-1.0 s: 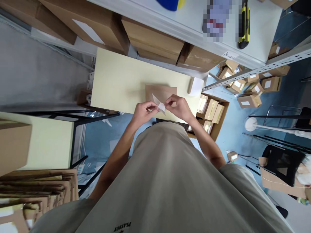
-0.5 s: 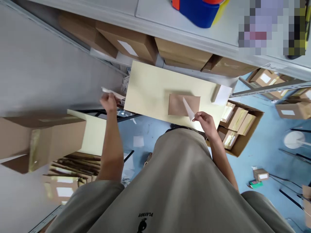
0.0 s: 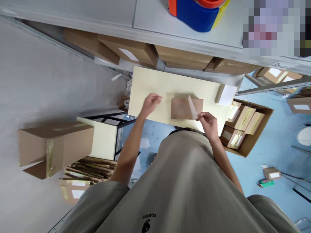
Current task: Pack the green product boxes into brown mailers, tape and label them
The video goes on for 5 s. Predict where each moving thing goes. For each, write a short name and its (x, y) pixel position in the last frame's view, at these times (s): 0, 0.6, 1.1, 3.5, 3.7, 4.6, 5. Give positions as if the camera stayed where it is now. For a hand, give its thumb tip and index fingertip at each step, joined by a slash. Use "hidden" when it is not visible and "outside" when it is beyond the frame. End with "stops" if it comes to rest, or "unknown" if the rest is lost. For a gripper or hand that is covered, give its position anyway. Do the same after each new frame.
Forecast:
white adhesive label: (193, 108) (193, 116) (188, 117) (186, 108) stops
left hand: (161, 97)/(157, 98) (189, 117)/(185, 116) (179, 119)/(174, 119) unknown
right hand: (197, 114)/(198, 117) (195, 120)/(194, 121) (202, 118)/(201, 119) (187, 114)/(193, 103) (184, 117)/(192, 103) (172, 119)/(174, 104) (178, 127)/(179, 112)

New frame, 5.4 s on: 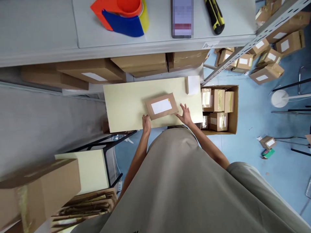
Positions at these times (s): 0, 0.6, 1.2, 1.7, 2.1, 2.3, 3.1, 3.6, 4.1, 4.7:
white adhesive label: (161, 106) (183, 118) (226, 129) hidden hidden hidden hidden hidden hidden hidden
sealed brown mailer box: (162, 107) (176, 116) (207, 126) (207, 121) stops
left hand: (149, 115)/(146, 113) (171, 125)/(170, 121) (212, 130)/(213, 121) (219, 125)/(220, 121) (203, 123)/(200, 122) (180, 125)/(177, 121) (99, 198)/(94, 194) outside outside outside

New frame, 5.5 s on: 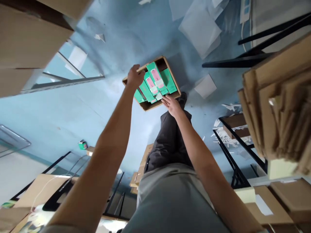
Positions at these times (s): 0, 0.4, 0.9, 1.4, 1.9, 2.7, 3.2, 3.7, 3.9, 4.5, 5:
green and pink product box: (156, 77) (155, 77) (160, 103) (216, 161) (234, 216) (224, 222) outside outside stops
left hand: (145, 70)/(140, 66) (154, 68)/(149, 63) (153, 87)/(147, 90) unknown
right hand: (166, 95)/(165, 96) (158, 86)/(157, 87) (165, 103)/(162, 101) (231, 177)/(224, 166) (235, 230)/(234, 220) (218, 219)/(211, 213) outside/(236, 229) outside outside outside outside

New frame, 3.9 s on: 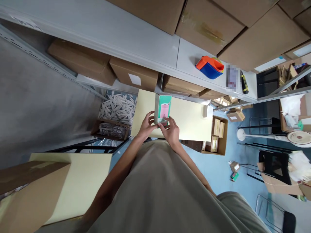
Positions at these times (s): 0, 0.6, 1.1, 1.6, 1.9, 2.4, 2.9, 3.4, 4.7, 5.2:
green and pink product box: (163, 110) (164, 112) (165, 111) (170, 117) (169, 115) (163, 116) (165, 118) (166, 115) (160, 114) (161, 117)
left hand: (163, 125)/(156, 112) (160, 126)/(157, 118) (160, 125)/(157, 118) (166, 129)/(164, 124) (169, 130)/(162, 123) (161, 130)/(154, 125) (161, 131)/(159, 127) (165, 130)/(156, 122) (160, 129)/(152, 123) (158, 129)/(154, 125)
right hand: (159, 123)/(163, 118) (163, 121)/(170, 121) (164, 118)/(172, 117) (172, 124)/(177, 122) (166, 118)/(174, 117) (165, 119)/(168, 118) (164, 121)/(167, 116) (164, 120)/(172, 114) (160, 117)/(173, 109) (164, 118)/(171, 110)

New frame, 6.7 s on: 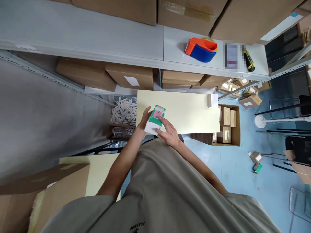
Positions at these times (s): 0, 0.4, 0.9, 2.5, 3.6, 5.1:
green and pink product box: (155, 120) (159, 117) (157, 110) (147, 106) stops
foldable brown mailer with old labels and tape: hidden hidden hidden outside outside (184, 138)
left hand: (151, 107)/(158, 112) (154, 125)/(151, 121) (152, 108)/(145, 102) unknown
right hand: (158, 133)/(153, 129) (163, 120)/(165, 111) (166, 106)/(165, 115) (149, 98)/(148, 95) outside/(105, 221) (197, 129)/(196, 128)

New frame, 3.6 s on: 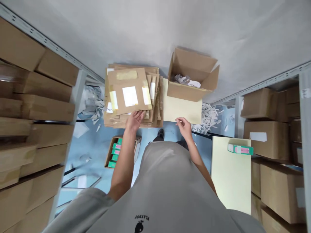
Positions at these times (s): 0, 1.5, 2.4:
foldable brown mailer with old labels and tape: (129, 92) (286, 217) (293, 223)
left hand: (136, 110)/(137, 111) (241, 163)/(234, 157) (255, 177)/(248, 172)
right hand: (177, 120)/(177, 120) (250, 214)/(241, 208) (255, 207)/(247, 199)

